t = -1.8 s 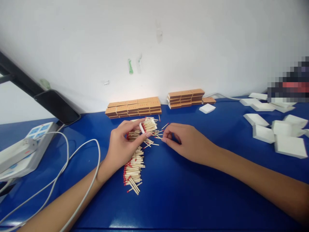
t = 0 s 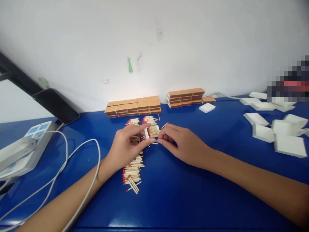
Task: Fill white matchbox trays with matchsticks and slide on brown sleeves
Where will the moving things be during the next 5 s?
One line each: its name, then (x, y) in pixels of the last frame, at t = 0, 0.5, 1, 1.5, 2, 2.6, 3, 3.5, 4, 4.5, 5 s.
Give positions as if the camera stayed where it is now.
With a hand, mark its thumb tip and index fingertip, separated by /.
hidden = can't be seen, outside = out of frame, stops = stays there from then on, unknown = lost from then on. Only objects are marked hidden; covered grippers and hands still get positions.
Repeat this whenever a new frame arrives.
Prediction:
white matchbox tray: (152, 131) (152, 133) (147, 125) (147, 125) (148, 126) (150, 128) (154, 133) (152, 130) (152, 131) stops
small bunch of red-tipped matchsticks: hidden (153, 146) (153, 145) (153, 145) (152, 148) (157, 131) (156, 134) (154, 134) stops
left hand: (154, 141)/(153, 125) (154, 140)/(152, 125) (149, 132)/(146, 118) (149, 132)/(145, 118) (150, 133)/(146, 119) (151, 136)/(148, 121) (157, 142)/(154, 125) (154, 138)/(150, 124) (155, 140)/(152, 125) stops
right hand: (161, 140)/(162, 143) (162, 136)/(164, 140) (159, 147)/(161, 149) (159, 144)/(161, 147) (157, 146)/(160, 148) (164, 130)/(165, 131) (162, 135)/(163, 137) (163, 135)/(163, 138) (162, 136)/(162, 139) stops

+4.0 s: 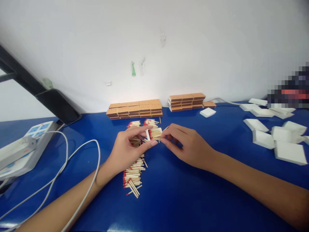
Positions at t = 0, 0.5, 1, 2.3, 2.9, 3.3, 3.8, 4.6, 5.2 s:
white matchbox tray: (154, 133) (154, 136) (154, 135) (153, 134) (153, 133) (153, 133) (155, 135) (150, 128) (150, 128)
left hand: (157, 142)/(154, 128) (158, 145)/(156, 129) (157, 143)/(155, 128) (155, 142)/(154, 127) (155, 141)/(153, 127) (155, 141)/(153, 127) (156, 143)/(155, 128) (151, 136)/(148, 122) (151, 134)/(148, 120)

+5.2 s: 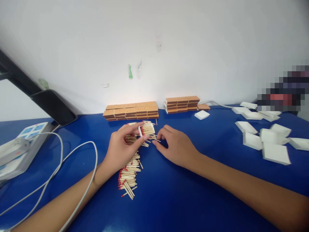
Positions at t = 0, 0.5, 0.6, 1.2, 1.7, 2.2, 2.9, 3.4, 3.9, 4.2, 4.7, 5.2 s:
white matchbox tray: (147, 130) (145, 129) (147, 131) (151, 135) (146, 130) (147, 130) (146, 130) (151, 135) (154, 139) (151, 137) (150, 134) (147, 131)
red-tipped matchstick: (155, 139) (161, 130) (160, 127) (154, 135) hidden hidden hidden hidden hidden hidden hidden hidden
red-tipped matchstick: hidden (159, 140) (159, 140) (157, 141) (156, 142) (152, 141) (154, 142) (155, 135) (155, 138) hidden hidden hidden
left hand: (148, 136)/(145, 122) (146, 135)/(143, 123) (148, 137)/(145, 124) (152, 143)/(150, 129) (147, 136)/(143, 123) (147, 136)/(145, 123) (146, 136)/(144, 123) (152, 143)/(150, 129) (156, 147)/(154, 132) (153, 144)/(150, 129) (151, 141)/(148, 128) (147, 138)/(145, 124)
right hand: (156, 142)/(160, 141) (167, 130)/(168, 134) (166, 128)/(167, 131) (163, 136)/(160, 137) (161, 140)/(161, 143) (152, 140)/(156, 142) (156, 140)/(159, 142) (160, 134)/(162, 136) (159, 138)/(161, 140) (160, 139)/(161, 141) (172, 120)/(173, 124) (201, 108)/(207, 111)

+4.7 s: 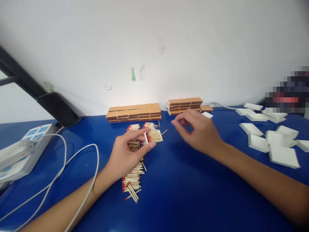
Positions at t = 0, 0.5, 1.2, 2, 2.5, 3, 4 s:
white matchbox tray: (154, 136) (150, 133) (146, 128) (147, 130) (150, 133) (142, 127) (145, 130)
brown matchbox sleeve: (206, 108) (206, 108) (183, 107) (162, 126) (164, 127) (151, 120) (154, 124)
left hand: (154, 143)/(151, 130) (150, 140)/(148, 126) (147, 135)/(142, 122) (150, 138)/(147, 125) (152, 142)/(150, 129) (145, 133)/(140, 121) (148, 135)/(144, 123)
right hand: (175, 122)/(177, 126) (204, 109)/(209, 113) (189, 102)/(190, 109) (169, 126)/(171, 134) (170, 124)/(171, 136) (165, 135)/(166, 135) (157, 140)/(159, 140)

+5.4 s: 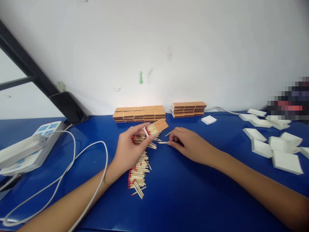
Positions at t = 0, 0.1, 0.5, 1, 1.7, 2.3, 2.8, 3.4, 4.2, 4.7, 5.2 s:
white matchbox tray: (151, 130) (151, 130) (151, 130) (151, 130) (151, 130) (152, 130) (151, 130) (152, 131) (156, 138) (158, 135) (160, 136)
brown matchbox sleeve: (161, 125) (161, 125) (161, 126) (161, 125) (160, 126) (160, 125) (160, 125) (161, 126) (166, 131) (171, 126) (174, 126)
red-tipped matchstick: (163, 142) (163, 145) (160, 158) (158, 169) (159, 166) (161, 146) (165, 143) (167, 133) hidden hidden hidden
left hand: (154, 135)/(149, 123) (154, 135)/(150, 124) (154, 135)/(150, 124) (154, 136)/(150, 124) (153, 136)/(149, 124) (153, 135)/(149, 123) (152, 135)/(149, 123) (155, 137)/(151, 125) (160, 145)/(157, 132) stops
right hand: (168, 142)/(172, 144) (169, 144)/(173, 146) (168, 152)/(158, 154) (163, 157)/(156, 162) (161, 163)/(164, 166) (164, 145)/(166, 146) (168, 141)/(170, 144) (169, 132)/(166, 133) (168, 133)/(165, 138) (176, 124)/(172, 129) (176, 128)/(173, 131)

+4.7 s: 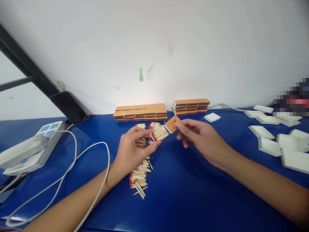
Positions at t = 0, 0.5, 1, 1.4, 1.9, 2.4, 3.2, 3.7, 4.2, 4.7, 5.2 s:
white matchbox tray: (160, 133) (162, 135) (166, 143) (166, 140) (161, 136) (159, 133) (159, 133) (161, 137) (162, 137) (158, 143) (157, 143)
brown matchbox sleeve: (173, 124) (176, 124) (178, 126) (178, 127) (179, 130) (175, 132) (176, 132) (177, 135) (177, 137) (174, 144) (172, 145)
left hand: (159, 142)/(156, 130) (161, 144)/(158, 131) (166, 153)/(167, 139) (165, 148)/(163, 135) (162, 143)/(158, 132) (160, 139)/(157, 130) (161, 140)/(159, 130) (162, 144)/(162, 132) (162, 144)/(161, 132) (165, 147)/(164, 137) (165, 145)/(164, 138)
right hand: (178, 122)/(174, 127) (179, 126)/(176, 129) (173, 141)/(167, 143) (178, 128)/(175, 127) (177, 137)/(176, 126) (174, 140)/(171, 128) (175, 140)/(170, 126) (174, 143)/(168, 131) (175, 145)/(168, 131) (172, 152)/(165, 138) (169, 151)/(168, 137)

